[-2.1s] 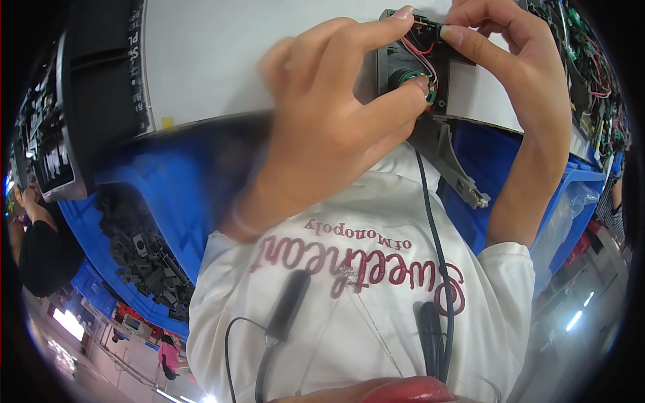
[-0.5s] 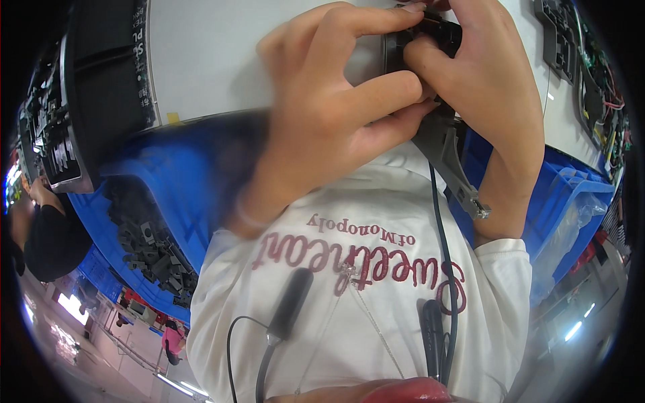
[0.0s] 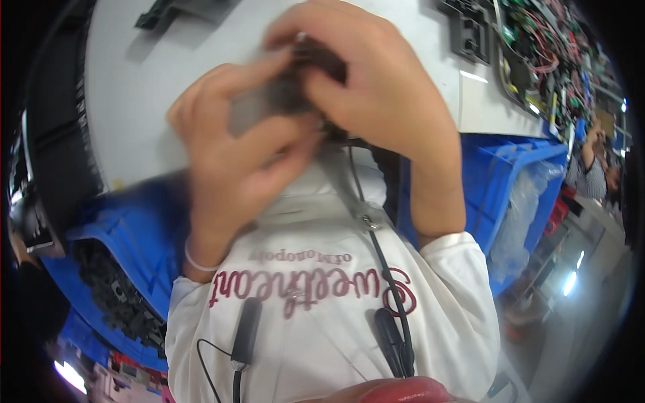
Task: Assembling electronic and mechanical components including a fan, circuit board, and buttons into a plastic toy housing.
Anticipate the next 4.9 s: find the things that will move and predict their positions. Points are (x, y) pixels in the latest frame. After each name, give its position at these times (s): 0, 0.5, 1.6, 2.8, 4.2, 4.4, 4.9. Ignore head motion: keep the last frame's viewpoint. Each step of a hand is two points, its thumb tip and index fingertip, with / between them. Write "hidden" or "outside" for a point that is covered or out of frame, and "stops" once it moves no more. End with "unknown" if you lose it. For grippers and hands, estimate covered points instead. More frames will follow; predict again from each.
gray housing with wired speaker and long arm: (300, 96) (314, 96) (325, 98) (313, 99) (306, 143) (287, 114) (367, 72)
gray plastic housing cover: (469, 30) (469, 30) (421, 41) (341, 96) (344, 128) (341, 127) (391, 84)
left hand: (290, 141)/(295, 123) (293, 138)/(298, 126) (308, 139)/(312, 125) (308, 143)/(306, 136) (309, 174)/(264, 133) (299, 160)/(202, 97) (414, 7)/outside
right hand: (305, 61)/(288, 46) (459, 69)/(478, 35) (440, 79)/(409, 0) (339, 180)/(317, 55) (440, 79)/(362, 27) (466, 39)/(354, 45) outside

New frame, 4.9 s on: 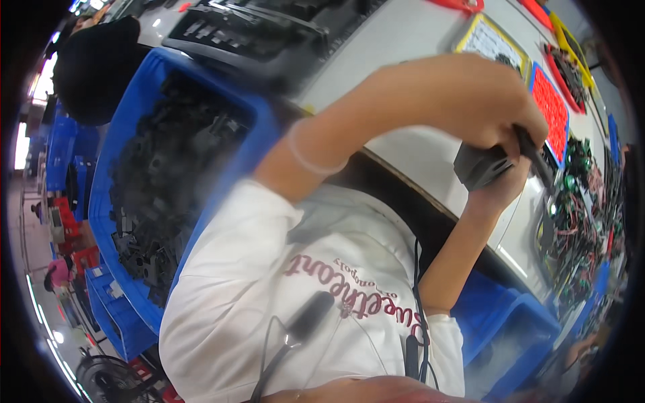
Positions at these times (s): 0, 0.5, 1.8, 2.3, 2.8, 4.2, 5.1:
gray housing with wired speaker and long arm: (489, 161) hidden hidden hidden hidden outside hidden
left hand: (510, 148)/(534, 144) outside unknown
right hand: (538, 149)/(512, 119) (502, 129)/(483, 118) outside outside outside outside outside

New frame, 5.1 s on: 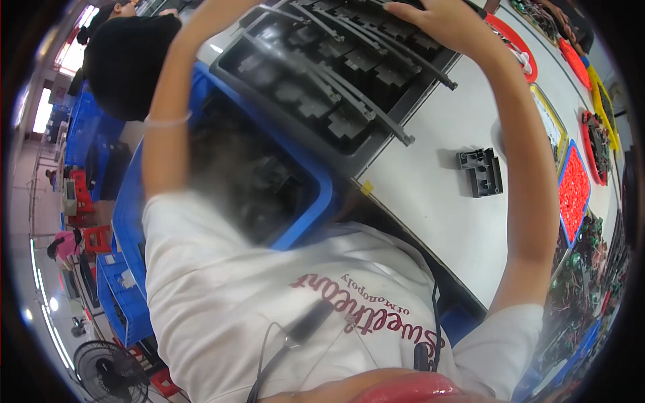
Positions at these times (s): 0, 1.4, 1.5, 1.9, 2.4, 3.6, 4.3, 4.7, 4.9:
gray housing shell with round hole: hidden (160, 176) (155, 199) (453, 273) (490, 241) (480, 245) stops
small gray button holder: hidden hidden hidden hidden hidden (495, 220) (510, 229) (505, 231) (505, 226)
left hand: outside (172, 183)/(168, 182) (177, 207)/(173, 199) (457, 253)/(463, 224) (546, 146)/(543, 137) (496, 214)/(500, 204) (497, 232)/(506, 209) (493, 233)/(504, 214) (493, 227)/(503, 207)
right hand: (392, 2)/outside (554, 198)/(556, 160) (548, 228)/(549, 190) (457, 299)/(472, 254) (485, 259)/(494, 263) (584, 211)/(590, 202) (512, 240)/(528, 233) (509, 235)/(519, 230) (508, 233)/(519, 229)

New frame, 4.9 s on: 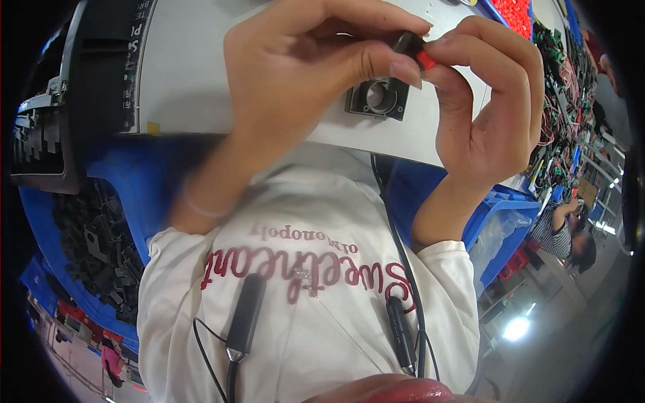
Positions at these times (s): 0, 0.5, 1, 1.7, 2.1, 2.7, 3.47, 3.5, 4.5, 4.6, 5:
gray housing shell with round hole: (379, 89) (379, 89) (379, 89) (379, 89) (379, 89) (379, 89) (379, 89) (379, 89) (392, 76) (393, 75) (379, 78)
small gray button holder: (408, 47) (394, 39) (388, 35) (404, 35) (404, 56) (393, 53) (380, 49) (381, 49) (438, 40) (432, 50) (433, 83)
small red button: (425, 60) (405, 44) (393, 36) hidden hidden hidden hidden hidden hidden hidden (440, 89)
small red button: hidden hidden hidden (417, 33) (375, 18) (432, 33) (394, 53) (395, 54) (432, 49) (434, 49) (432, 80)
left hand: (382, 58)/(383, 12) (386, 52)/(381, 4) (378, 55)/(371, 4) (375, 46)/(373, 3) (374, 68)/(380, 29) outside (357, 58)/(354, 16) (355, 60)/(355, 19) (390, 119)/(393, 52) (391, 118)/(405, 58) (444, 99)/outside
right hand: (422, 59)/(444, 46) (418, 36)/(440, 14) outside (459, 51)/outside (404, 46)/(432, 19) (442, 32)/(443, 16) (403, 61)/(412, 37) (403, 60)/(413, 37) (442, 54)/(445, 37) (438, 61)/(442, 44) (432, 98)/(442, 74)

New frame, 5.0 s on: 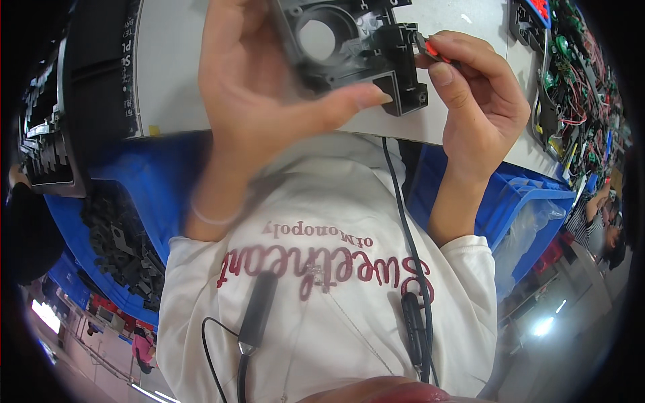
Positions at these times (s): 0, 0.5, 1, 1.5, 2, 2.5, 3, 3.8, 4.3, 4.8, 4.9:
gray housing shell with round hole: (348, 48) (298, 73) (276, 72) (280, 55) (247, 44) (257, 47) (267, 42) (250, 39) (230, 42) (236, 41) (238, 43)
small gray button holder: (431, 50) (366, 68) (344, 76) (357, 60) (321, 34) (321, 44) (326, 44) (312, 46) (286, 47) (289, 52) (290, 55)
small red button: (441, 56) hidden hidden hidden (328, 36) (327, 47) (333, 47) (319, 48) (293, 47) (295, 52) (294, 54)
small red button: (430, 47) (369, 71) (362, 66) (353, 60) (304, 39) (309, 48) (312, 48) (304, 49) (284, 48) (286, 53) (286, 55)
wired green speaker, circuit board and gray arm: hidden hidden hidden hidden hidden (573, 123) (574, 126) (624, 171) (477, 46) (495, 50) (494, 50)
left hand: (427, 59)/outside (378, 15)/outside (378, 91)/outside (282, 136)/outside (250, 48)/outside (255, 43)/outside (255, 33)/outside (227, 28)/outside (181, 46)/outside (215, 40)/outside (216, 40)/outside
right hand: (433, 68)/(440, 38) (390, 81)/(395, 67) (372, 90)/(357, 76) (376, 84)/(374, 66) (544, 61)/(561, 59) (600, 129)/(600, 124) (595, 130)/(596, 118) unknown

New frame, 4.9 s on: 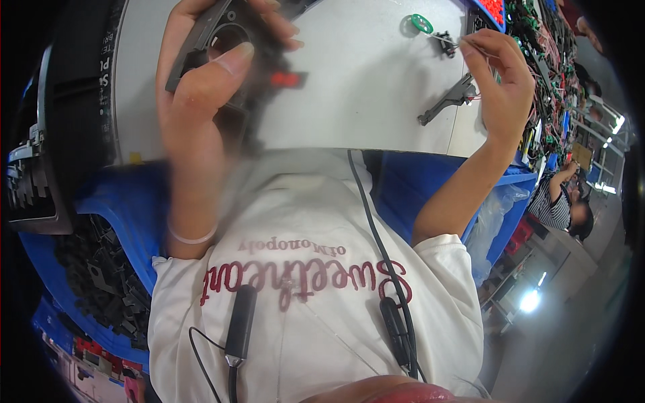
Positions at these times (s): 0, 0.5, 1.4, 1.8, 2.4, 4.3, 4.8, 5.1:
gray housing shell with round hole: (232, 65) (236, 66) (235, 73) (271, 101) (393, 109) (374, 94) stops
small gray button holder: (288, 80) (287, 82) (289, 90) (322, 125) (427, 142) hidden hidden hidden
small red button: (292, 80) (292, 83) (293, 90) (327, 125) (430, 144) hidden hidden hidden
small red button: (279, 79) (278, 81) (280, 89) (313, 122) (421, 138) hidden hidden hidden
wired green speaker, circuit board and gray arm: (453, 62) (446, 61) (417, 93) (444, 79) (400, 75) (362, 124) (357, 122) (362, 133)
left hand: (227, 62)/outside (230, 59)/outside (274, 20)/outside (286, 78)/outside (433, 112)/(452, 60) (263, 82)/(293, 46) (384, 47)/(376, 38) (343, 67)/(345, 54)
right hand: (467, 45)/(472, 36) (488, 41)/(476, 22) (418, 148)/(416, 119) (493, 88)/(496, 67) (517, 143)/(541, 111) (409, 81)/(423, 57) (372, 162)/(371, 149) (401, 147)/(409, 134)

